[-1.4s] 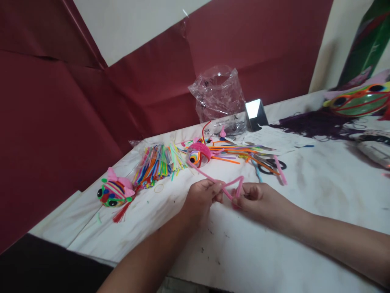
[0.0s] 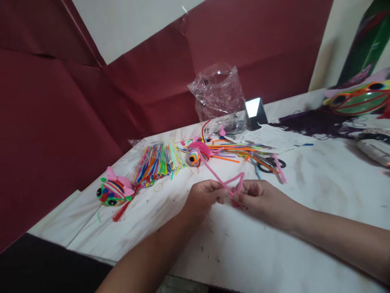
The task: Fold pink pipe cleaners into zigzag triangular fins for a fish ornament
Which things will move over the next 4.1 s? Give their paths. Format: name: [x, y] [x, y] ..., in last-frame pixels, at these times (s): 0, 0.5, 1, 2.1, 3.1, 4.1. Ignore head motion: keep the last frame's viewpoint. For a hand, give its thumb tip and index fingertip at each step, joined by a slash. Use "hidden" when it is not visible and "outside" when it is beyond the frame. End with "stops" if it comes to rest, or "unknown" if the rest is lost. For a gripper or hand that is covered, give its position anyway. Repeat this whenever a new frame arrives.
pink pipe cleaner: [232, 187] [230, 188] [242, 212] [226, 188] [227, 188] [225, 197]
left hand: [228, 191]/[225, 195] [223, 186]/[221, 193] [238, 209]/[229, 212] [218, 187]/[216, 193] [220, 187]/[219, 194] [221, 185]/[222, 188]
right hand: [231, 200]/[236, 206] [231, 201]/[238, 207] [242, 195]/[230, 193] [230, 201]/[231, 206] [229, 197]/[242, 211] [230, 208]/[243, 219]

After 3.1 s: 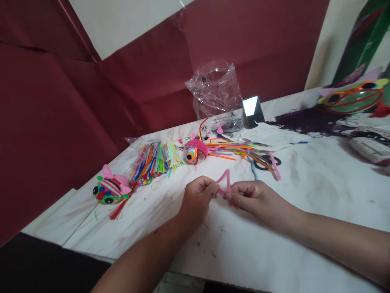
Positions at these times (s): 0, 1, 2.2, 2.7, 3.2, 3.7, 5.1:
pink pipe cleaner: [224, 185] [221, 194] [225, 180] [222, 180] [219, 180] [223, 183] [225, 184]
left hand: [216, 185]/[215, 191] [217, 182]/[219, 185] [226, 191]/[223, 190] [222, 187]/[220, 191] [221, 182]/[218, 189] [226, 186]/[225, 192] [230, 192]/[230, 195]
right hand: [225, 194]/[237, 207] [226, 205]/[239, 215] [228, 191]/[238, 201] [225, 190]/[232, 203] [227, 185]/[227, 194] [226, 192]/[227, 194] [229, 191]/[232, 198]

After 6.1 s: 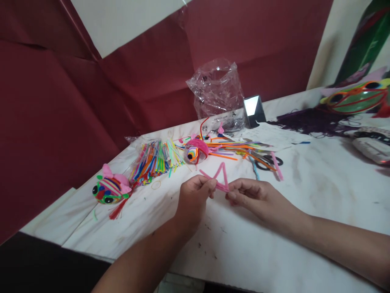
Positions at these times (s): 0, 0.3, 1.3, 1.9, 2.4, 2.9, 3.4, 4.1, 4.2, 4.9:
pink pipe cleaner: [220, 180] [226, 179] [229, 179] [226, 183] [227, 183] [244, 208] [231, 191] stops
left hand: [214, 181]/[212, 192] [215, 178]/[219, 189] [223, 187]/[223, 190] [224, 184]/[223, 194] [223, 183]/[222, 190] [238, 204]/[231, 209] [224, 189]/[223, 193] [223, 187]/[222, 191] [222, 186]/[222, 191] [225, 191]/[224, 196]
right hand: [227, 193]/[227, 199] [230, 189]/[235, 201] [229, 189]/[234, 201] [230, 192]/[232, 204] [231, 189]/[233, 204] [241, 191]/[233, 194] [235, 198]/[237, 207] [231, 201]/[226, 208] [230, 201]/[227, 209] [233, 205]/[240, 208]

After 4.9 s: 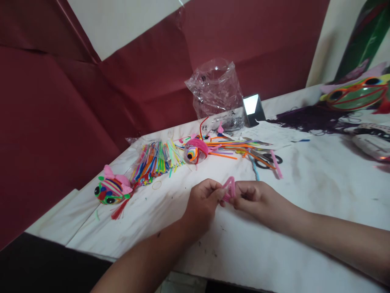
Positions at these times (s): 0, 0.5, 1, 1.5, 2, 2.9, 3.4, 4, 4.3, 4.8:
pink pipe cleaner: [229, 189] [227, 193] [228, 201] [229, 205] [229, 193] [227, 197] [221, 182] [224, 182] [226, 185] [223, 184]
right hand: [232, 204]/[239, 207] [237, 206]/[240, 209] [242, 214]/[245, 218] [246, 218]/[249, 221] [241, 208]/[247, 211] [242, 212]/[249, 213] [231, 193]/[231, 198] [229, 193]/[230, 199] [232, 192]/[235, 198] [232, 190]/[231, 194]

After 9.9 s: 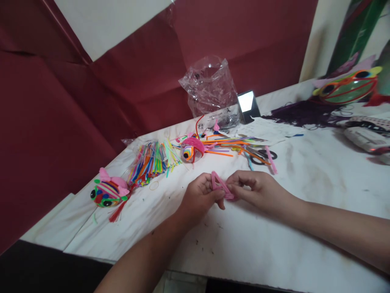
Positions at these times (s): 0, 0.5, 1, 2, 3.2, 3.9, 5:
pink pipe cleaner: [221, 186] [220, 190] [226, 198] [219, 184] [221, 181] [221, 182] [217, 193]
left hand: [226, 192]/[220, 186] [227, 198]/[223, 179] [233, 209]/[226, 172] [224, 189]/[219, 190] [218, 182]/[215, 186] [219, 184]/[216, 187] [213, 177]/[215, 185]
right hand: [228, 189]/[228, 195] [226, 194]/[226, 199] [226, 195]/[230, 203] [231, 189]/[224, 192] [226, 178]/[232, 192] [225, 186]/[233, 197] [223, 195]/[235, 205]

